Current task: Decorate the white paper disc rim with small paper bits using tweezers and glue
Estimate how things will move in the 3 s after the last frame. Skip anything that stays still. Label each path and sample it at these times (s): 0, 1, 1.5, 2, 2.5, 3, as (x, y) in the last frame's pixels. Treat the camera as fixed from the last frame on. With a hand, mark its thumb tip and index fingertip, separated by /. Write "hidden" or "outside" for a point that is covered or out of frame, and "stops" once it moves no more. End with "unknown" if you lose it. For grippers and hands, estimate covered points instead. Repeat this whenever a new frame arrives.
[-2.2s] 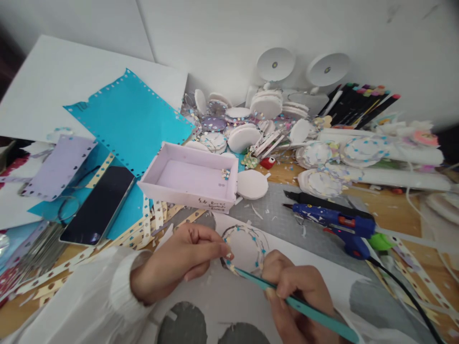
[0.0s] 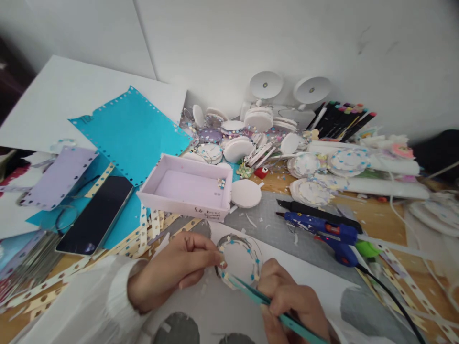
teal tweezers: (281, 313) (286, 318) (263, 313) (243, 308) (239, 299) (240, 308)
white paper disc with decorated rim: (238, 262) (228, 243) stops
left hand: (227, 256)/(223, 269) (210, 231)/(205, 248) (211, 272)/(216, 266) (208, 275)/(213, 273) (207, 268)/(211, 267) (204, 264)/(206, 264)
right hand: (268, 298)/(276, 318) (282, 312)/(283, 318) unknown

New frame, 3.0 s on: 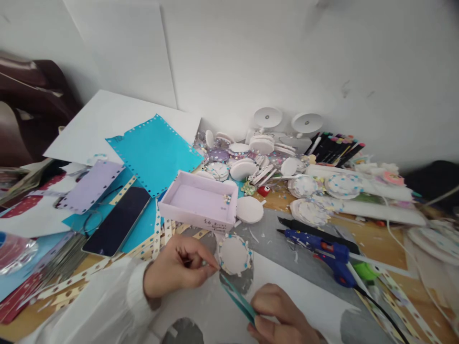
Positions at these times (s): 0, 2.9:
teal tweezers: (245, 306) (275, 306)
right hand: (255, 318)/(257, 330) (271, 304)/(292, 332)

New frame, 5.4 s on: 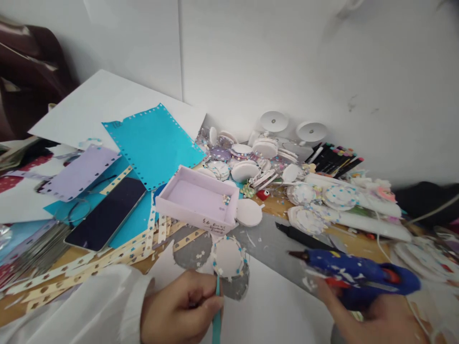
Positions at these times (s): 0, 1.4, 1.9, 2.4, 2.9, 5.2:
white paper disc with decorated rim: (229, 257) (229, 257) (229, 257) (229, 257) (229, 257) (234, 271)
blue hot glue gun: (359, 274) (285, 286) (328, 272) (313, 257) stops
left hand: (226, 297)/(207, 320) (228, 324)/(196, 321) (225, 327)/(193, 320) (229, 322)/(187, 322) (229, 288)/(187, 335) (227, 274)/(224, 293)
right hand: (317, 279)/(336, 283) (276, 291)/(281, 275) (301, 268)/(313, 273) (318, 282)/(322, 273) (229, 326)/(227, 342) unknown

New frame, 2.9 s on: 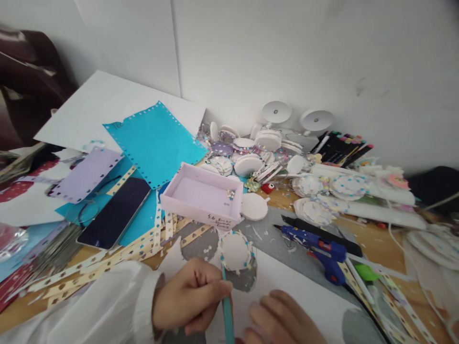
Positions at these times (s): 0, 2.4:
white paper disc with decorated rim: (235, 251) (242, 263)
left hand: (237, 281)/(198, 326) (234, 267)/(232, 286)

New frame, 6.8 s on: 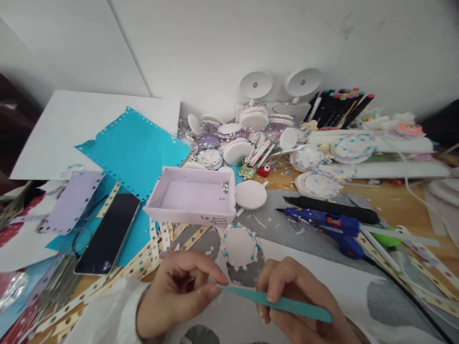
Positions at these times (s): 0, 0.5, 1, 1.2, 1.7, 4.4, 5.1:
teal tweezers: (276, 302) (276, 299) (275, 298) (276, 299) (270, 313) (314, 267) (375, 307)
white paper disc with decorated rim: (240, 247) (240, 247) (240, 247) (240, 247) (240, 247) (240, 247) (245, 258)
left hand: (223, 286)/(228, 283) (219, 281)/(224, 279) (218, 281)/(223, 282) (217, 279)/(220, 281) (219, 280)/(219, 285) (138, 343)/outside (243, 278)/(242, 278)
right hand: (273, 303)/(273, 304) (270, 298)/(269, 302) (272, 296)/(270, 301) (272, 296)/(270, 301) (272, 323)/(268, 321) (316, 252)/(325, 276) (392, 288)/(391, 310)

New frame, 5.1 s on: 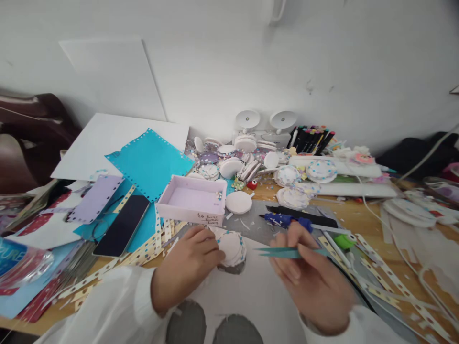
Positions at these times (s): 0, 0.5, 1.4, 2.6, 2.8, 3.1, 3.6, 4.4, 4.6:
teal tweezers: (290, 253) (379, 272) (332, 263) (314, 279) (308, 282) (264, 305) (277, 308) (273, 264) (273, 264)
white paper disc with decorated rim: (230, 248) (213, 259) (204, 261) (213, 264) stops
lilac cardboard box: (192, 201) (192, 201) (192, 201) (192, 201) (192, 201) (192, 200) (187, 197) (187, 219) (189, 219)
left hand: (226, 256)/(225, 259) (198, 258)/(217, 260) (202, 259)/(221, 260) (184, 265)/(202, 252) (157, 191)/(157, 187) (172, 193)/(171, 200) (159, 208)/(160, 193) (164, 242)/(161, 212) (169, 249)/(163, 216)
right hand: (299, 243)/(297, 254) (397, 269)/(406, 281) (332, 249)/(335, 269) (321, 277)/(312, 283) (307, 264)/(298, 278) (251, 319)/(229, 301) (252, 303)/(245, 310) (269, 254)/(268, 264) (269, 255)/(267, 264)

